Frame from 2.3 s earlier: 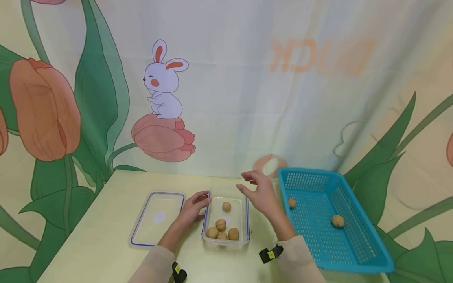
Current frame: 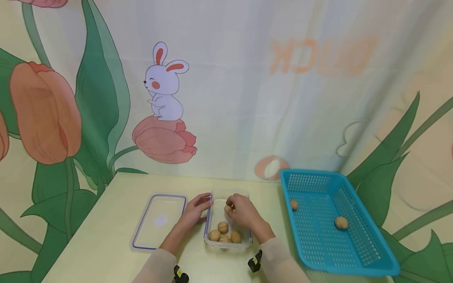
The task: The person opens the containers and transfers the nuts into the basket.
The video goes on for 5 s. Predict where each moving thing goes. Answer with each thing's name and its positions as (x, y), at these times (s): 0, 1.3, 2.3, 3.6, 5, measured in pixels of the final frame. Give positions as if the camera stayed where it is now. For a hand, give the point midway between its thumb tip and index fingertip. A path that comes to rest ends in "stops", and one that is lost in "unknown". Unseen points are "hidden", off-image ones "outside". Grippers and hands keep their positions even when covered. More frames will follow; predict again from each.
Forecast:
walnut: (229, 208) (285, 176) (296, 189) (295, 208) (295, 208)
right hand: (227, 203) (280, 173) (290, 185) (290, 186) (223, 207)

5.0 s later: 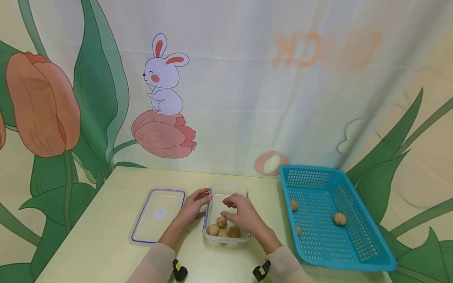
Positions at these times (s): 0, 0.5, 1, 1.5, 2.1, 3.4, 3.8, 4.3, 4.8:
walnut: (222, 222) (221, 222) (222, 222) (222, 218) (244, 190) (297, 177) (294, 183) stops
right hand: (222, 203) (220, 212) (221, 214) (222, 211) (242, 187) (291, 175) (289, 178) stops

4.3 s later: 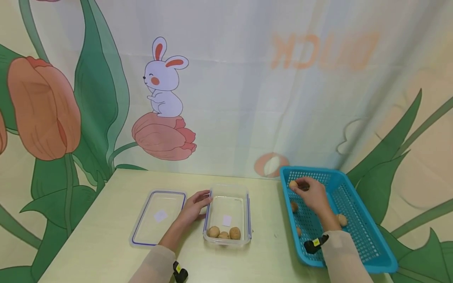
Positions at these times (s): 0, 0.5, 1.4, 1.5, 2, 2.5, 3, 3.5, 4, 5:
walnut: (293, 185) (293, 186) (301, 189) (302, 190) (307, 192) stops
walnut: (214, 232) (214, 232) (214, 232) (214, 232) (214, 232) (214, 232) (213, 231) (213, 231) (213, 230) (248, 190)
right hand: (289, 181) (288, 181) (277, 173) (270, 174) (228, 198) (214, 214) (212, 222) (213, 223) (214, 223) (246, 186)

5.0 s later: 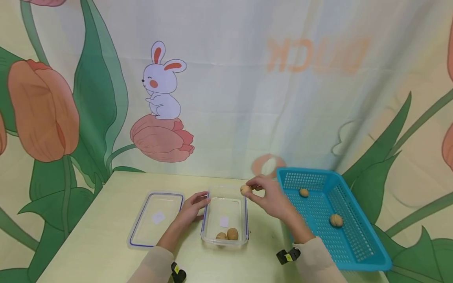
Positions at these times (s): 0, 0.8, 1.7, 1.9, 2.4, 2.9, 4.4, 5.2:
walnut: (246, 190) (286, 180) (287, 188) (287, 188) (285, 192) stops
right hand: (243, 187) (282, 176) (284, 184) (284, 184) (284, 185) (275, 180) (217, 224) (218, 227)

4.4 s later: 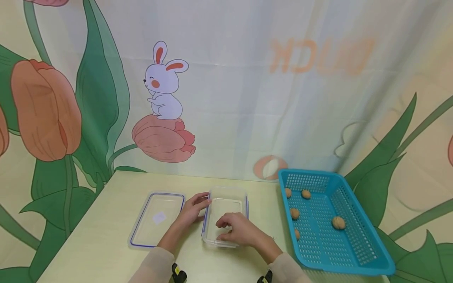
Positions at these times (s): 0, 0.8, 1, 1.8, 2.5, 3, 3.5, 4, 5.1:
walnut: (222, 237) (222, 235) (222, 234) (232, 209) (277, 184) (293, 183) (294, 188) (295, 190) hidden
right hand: (218, 225) (219, 228) (218, 227) (229, 200) (273, 178) (288, 177) (290, 182) (289, 184) (265, 181)

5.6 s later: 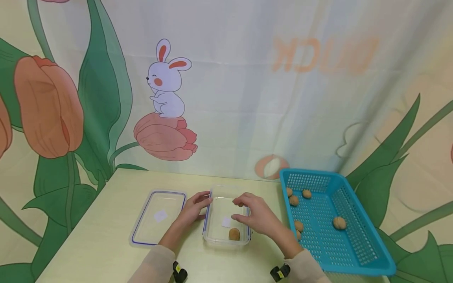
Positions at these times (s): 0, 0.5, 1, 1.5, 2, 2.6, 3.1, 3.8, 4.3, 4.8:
walnut: (234, 234) (234, 234) (233, 233) (231, 228) (242, 210) (288, 184) (301, 186) (298, 190) (299, 192) (298, 210)
right hand: (232, 205) (229, 220) (231, 224) (229, 220) (241, 204) (285, 179) (296, 180) (294, 184) stops

